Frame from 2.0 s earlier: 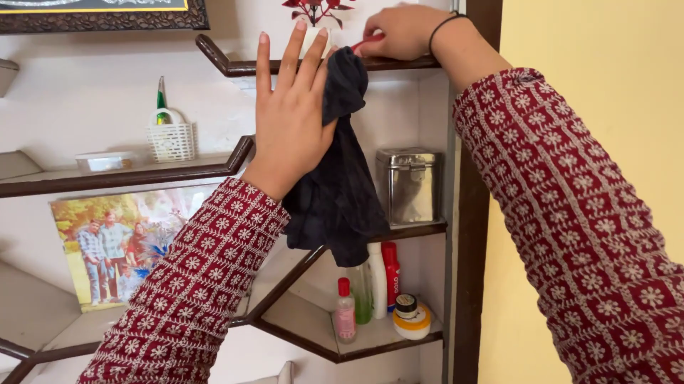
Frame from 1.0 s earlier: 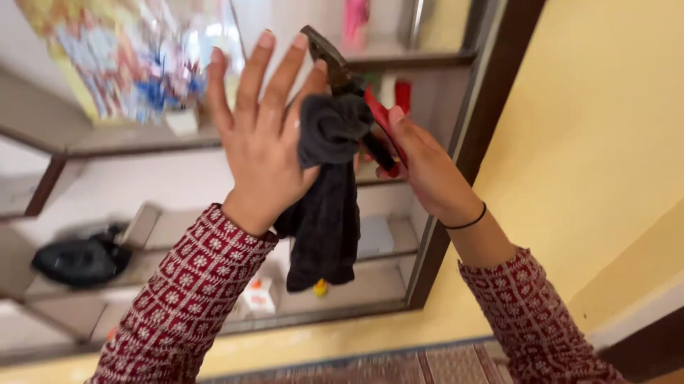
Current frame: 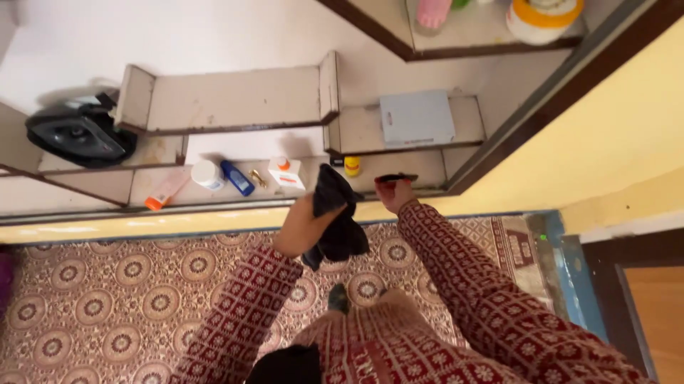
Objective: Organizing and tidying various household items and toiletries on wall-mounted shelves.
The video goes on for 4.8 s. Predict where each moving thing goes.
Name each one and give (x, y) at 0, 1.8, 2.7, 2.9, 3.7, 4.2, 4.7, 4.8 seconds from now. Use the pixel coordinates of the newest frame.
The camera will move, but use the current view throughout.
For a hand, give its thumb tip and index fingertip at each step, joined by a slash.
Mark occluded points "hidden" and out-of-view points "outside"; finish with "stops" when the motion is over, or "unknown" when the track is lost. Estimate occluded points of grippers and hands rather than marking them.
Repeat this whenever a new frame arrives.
red-handled pliers: (393, 179) hidden hidden (438, 179) (438, 179) hidden hidden hidden

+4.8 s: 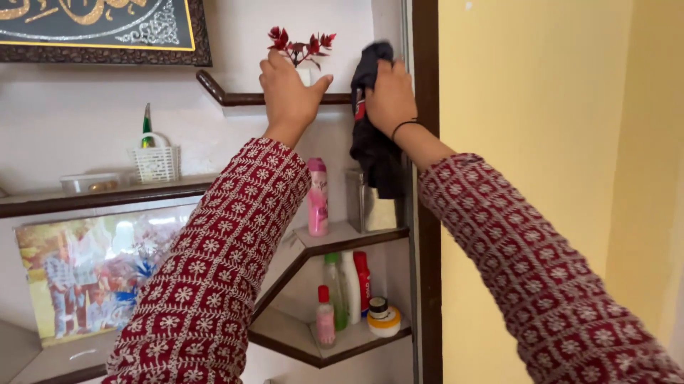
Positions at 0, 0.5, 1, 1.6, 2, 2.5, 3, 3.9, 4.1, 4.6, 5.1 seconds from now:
black cleaning cloth: (373, 128) (378, 137) (381, 136) (345, 138) (381, 128) (339, 135) (375, 141) (396, 172) (393, 172) (409, 221) (396, 294)
red plant in white pot: (302, 64) (301, 70) (284, 62) (286, 57) (297, 61) (299, 55) (300, 68) (301, 84) (308, 86) hidden hidden
tall pink bottle: (317, 197) (317, 197) (317, 197) (317, 197) (317, 197) (317, 197) (317, 197) (317, 197) (317, 197) (317, 197) (332, 217)
left hand: (328, 76)/(283, 56) (319, 93)/(293, 92) (302, 75)/(283, 73) (303, 55)/(290, 53) (315, 59)/(304, 59) (312, 50)/(302, 45) unknown
right hand: (372, 85)/(380, 63) (363, 86)/(376, 91) (359, 90)/(366, 108) (323, 92)/(334, 98) (352, 89)/(362, 104) (296, 104)/(298, 107) (378, 88)/(371, 86) (409, 119)/(400, 101) (407, 120)/(398, 102) (434, 181)/(427, 163) (431, 263)/(423, 243)

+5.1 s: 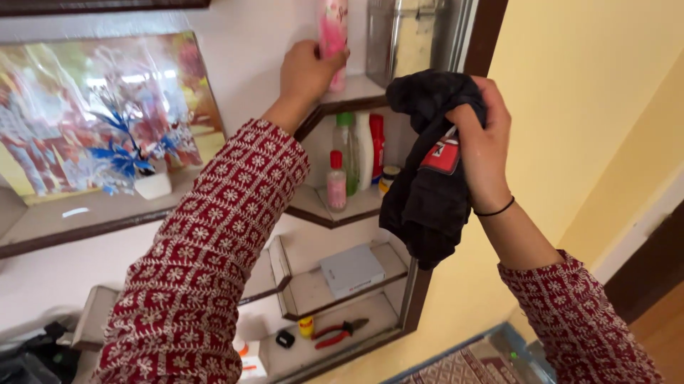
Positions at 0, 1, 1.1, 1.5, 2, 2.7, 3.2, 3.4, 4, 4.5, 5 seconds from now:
black cleaning cloth: (431, 169) (414, 310) (415, 317) (414, 329) (374, 313) (360, 350) stops
tall pink bottle: (333, 41) (355, 232) (354, 237) (346, 287) (322, 317) (307, 326) (313, 314) (313, 314) (313, 314) (312, 315) (296, 366)
small pink bottle with red cap: (337, 182) (337, 182) (337, 182) (337, 182) (337, 182) (322, 252) (324, 323) (320, 335) (314, 335) (315, 336) outside
left hand: (346, 54)/(335, 63) (373, 252)/(352, 233) (373, 249)/(350, 232) (360, 305)/(342, 289) (333, 338)/(315, 321) (317, 353)/(301, 338) (316, 365)/(304, 360) (313, 362)/(304, 359) (333, 356)/(298, 349) (337, 335)/(308, 323) (322, 381)/(285, 379)
right hand: (459, 114)/(454, 86) (429, 279)/(433, 259) (426, 287)/(429, 267) (415, 300)/(419, 279) (370, 316)/(375, 296) (318, 256)/(335, 236) (323, 349)/(331, 326) (317, 362)/(321, 339) (322, 345)/(325, 328) (315, 361)/(322, 315) outside/(301, 364)

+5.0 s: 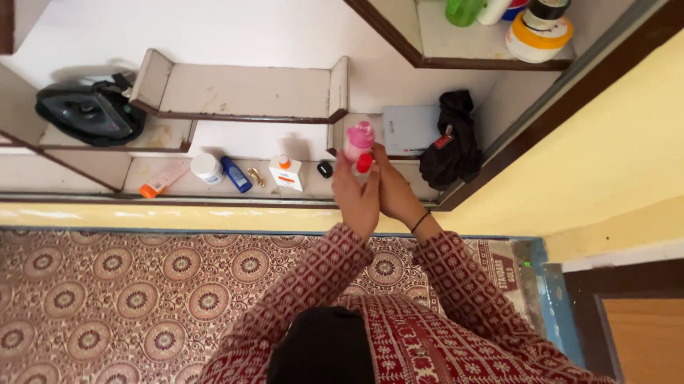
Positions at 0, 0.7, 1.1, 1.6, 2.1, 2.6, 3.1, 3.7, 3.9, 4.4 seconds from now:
tall pink bottle: (359, 142) (203, 43) (182, 46) stops
small pink bottle with red cap: (364, 169) (219, 73) (206, 92) stops
green spray bottle: (464, 12) (464, 12) (464, 12) outside outside outside (147, 133) (109, 101) (110, 96) (124, 85)
tall white bottle: (494, 11) (494, 11) (494, 11) outside outside outside (192, 118) (152, 91) (155, 90) (176, 137)
red and blue can: (516, 9) (516, 9) (516, 9) outside outside outside (222, 95) (230, 81) (225, 82) (226, 77)
left hand: (378, 164)/(341, 146) (244, 69)/(203, 59) (275, 124)/(239, 102) outside outside (447, 6)/outside (240, 152)/(139, 158) (179, 124)/(107, 117) (182, 124)/(109, 110) (208, 145)/(146, 134)
right hand: (369, 169)/(363, 141) (221, 78)/(217, 47) (268, 102)/(261, 80) outside outside outside (231, 139)/(198, 93) (208, 97)/(220, 56) (210, 104)/(225, 59) (235, 140)/(260, 85)

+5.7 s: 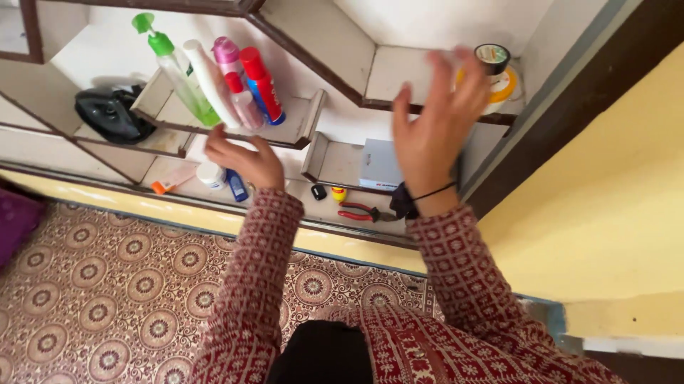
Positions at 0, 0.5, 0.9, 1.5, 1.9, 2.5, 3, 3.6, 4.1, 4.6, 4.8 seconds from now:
black cleaning cloth: (404, 201) (404, 201) (404, 201) (404, 201) (404, 201) (404, 201) (404, 201) (440, 169) (413, 197) (394, 186) (406, 148)
stacked yellow and black cream jars: (493, 78) (434, 79) (288, 134) (264, 129) (280, 114) stops
thin pale loop band: (516, 85) (516, 85) (516, 85) (516, 85) (516, 85) (454, 89) (469, 204) hidden hidden hidden hidden
left hand: (251, 141)/(224, 124) (385, 126)/(386, 117) (278, 139)/(298, 134) (271, 135)/(267, 147) (281, 131)/(271, 147) (347, 164)/(349, 166) (425, 181)/(415, 170) (433, 165)/(421, 155) (395, 150)/(393, 148) (368, 118)/(379, 122) (376, 134)/(397, 133)
right hand: (401, 90)/(422, 57) (405, 79)/(429, 46) (291, 146)/(273, 117) (278, 133)/(280, 113) (337, 114)/(332, 97) (460, 113)/(455, 95) (481, 187)/(474, 184) (457, 205)/(459, 202) (392, 183)/(413, 145) (405, 155)/(409, 186) (444, 114)/(430, 97)

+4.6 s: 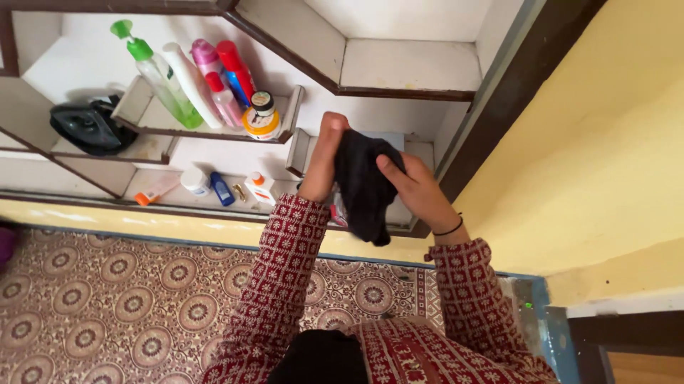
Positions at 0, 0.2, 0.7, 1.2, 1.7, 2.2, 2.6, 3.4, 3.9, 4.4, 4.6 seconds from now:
black cleaning cloth: (366, 183) (375, 146) (400, 107) (382, 107) (415, 118) (401, 133) (376, 132) (365, 132) (411, 131) (358, 149) (335, 138)
left hand: (339, 120)/(351, 123) (349, 134)/(370, 132) (383, 170)/(381, 145) (372, 160)/(368, 133) (379, 168)/(376, 145) (377, 162)/(381, 135) (355, 153)/(357, 129) (348, 151)/(352, 130) (386, 148)/(393, 124) (333, 163)/(332, 141) (304, 164)/(299, 139)
right hand: (378, 153)/(384, 182) (410, 111)/(396, 96) (378, 40)/(434, 47) (350, 62)/(347, 49) (456, 69)/(480, 40) (426, 43)/(435, 52) (348, 68)/(341, 66) (350, 58)/(345, 58) (437, 58)/(450, 66) (370, 85)/(374, 90) (333, 55)/(341, 58)

